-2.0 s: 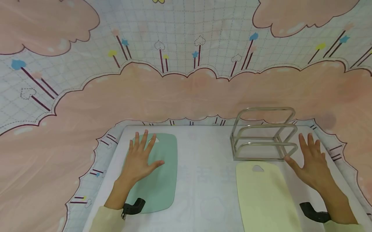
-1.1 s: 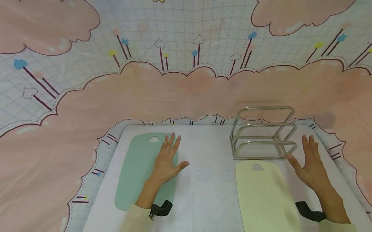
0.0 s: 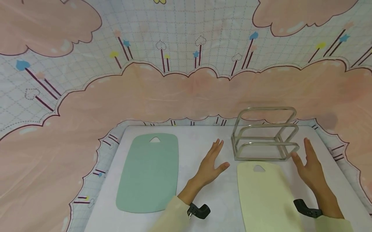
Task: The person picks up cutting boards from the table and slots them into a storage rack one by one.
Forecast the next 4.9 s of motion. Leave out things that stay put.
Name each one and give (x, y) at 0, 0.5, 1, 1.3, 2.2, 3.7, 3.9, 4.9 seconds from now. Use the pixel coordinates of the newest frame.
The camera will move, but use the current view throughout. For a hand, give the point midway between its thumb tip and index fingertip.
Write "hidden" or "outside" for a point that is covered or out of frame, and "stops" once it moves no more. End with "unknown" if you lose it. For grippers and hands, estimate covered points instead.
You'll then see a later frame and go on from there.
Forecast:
metal wire storage rack: (265, 135) (265, 135) (265, 135) (265, 135) (264, 136) (255, 134) (254, 134) (248, 133)
left hand: (222, 152) (234, 150) (241, 150) (244, 151) (242, 153) (233, 151) unknown
right hand: (295, 145) (294, 144) (293, 145) (293, 146) (291, 149) (281, 146) unknown

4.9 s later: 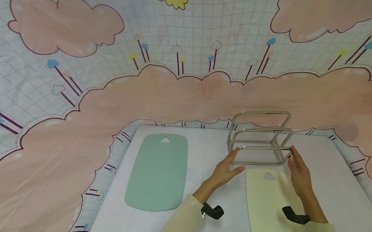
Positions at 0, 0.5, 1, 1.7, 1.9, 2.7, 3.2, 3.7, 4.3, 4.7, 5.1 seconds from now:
metal wire storage rack: (260, 139) (258, 139) (253, 139) (246, 138) (244, 138) (237, 139) (233, 138) (228, 138) (224, 139) stops

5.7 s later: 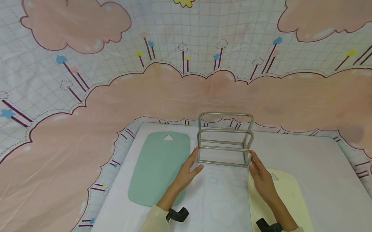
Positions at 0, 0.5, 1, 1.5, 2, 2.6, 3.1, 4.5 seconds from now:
left hand: (196, 156) (176, 158) (147, 156) (132, 154) (134, 153) (136, 155) (134, 155) (133, 149)
right hand: (246, 158) (248, 160) (220, 165) (196, 169) (187, 171) (185, 169) (185, 164) (183, 159)

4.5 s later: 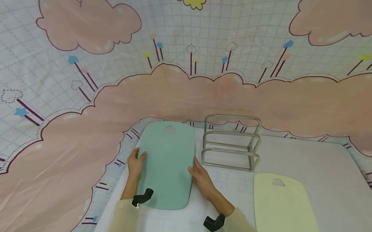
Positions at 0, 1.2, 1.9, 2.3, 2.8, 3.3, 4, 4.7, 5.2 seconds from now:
green cutting board: (166, 164) (166, 153) (166, 149) (165, 146) (166, 142) (165, 141) (163, 139) (160, 139) (160, 132)
left hand: (139, 150) (136, 140) (135, 137) (134, 137) (135, 135) (133, 136) (131, 137) (127, 142) (126, 135)
right hand: (188, 161) (191, 150) (191, 147) (191, 144) (191, 142) (190, 141) (189, 140) (187, 133) (188, 127)

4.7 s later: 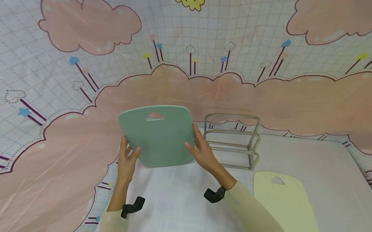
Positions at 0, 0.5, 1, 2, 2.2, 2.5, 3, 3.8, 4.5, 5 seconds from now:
green cutting board: (160, 138) (160, 131) (165, 122) (177, 119) (179, 119) (182, 119) (186, 118) (194, 118) (201, 116) (204, 117)
left hand: (128, 141) (127, 134) (132, 126) (145, 121) (148, 121) (151, 120) (155, 119) (162, 118) (169, 118) (171, 118)
right hand: (187, 132) (188, 126) (193, 117) (205, 115) (208, 115) (211, 115) (215, 115) (223, 116) (230, 115) (233, 115)

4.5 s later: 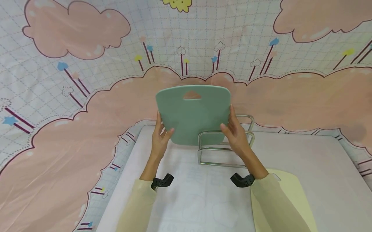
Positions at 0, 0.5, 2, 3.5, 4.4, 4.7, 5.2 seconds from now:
green cutting board: (194, 117) (197, 117) (210, 117) (222, 117) (227, 119) (228, 119) (230, 119)
left hand: (162, 120) (164, 119) (177, 120) (188, 120) (192, 120) (193, 121) unknown
right hand: (223, 115) (226, 115) (239, 115) (251, 115) (256, 116) (258, 116) (260, 115)

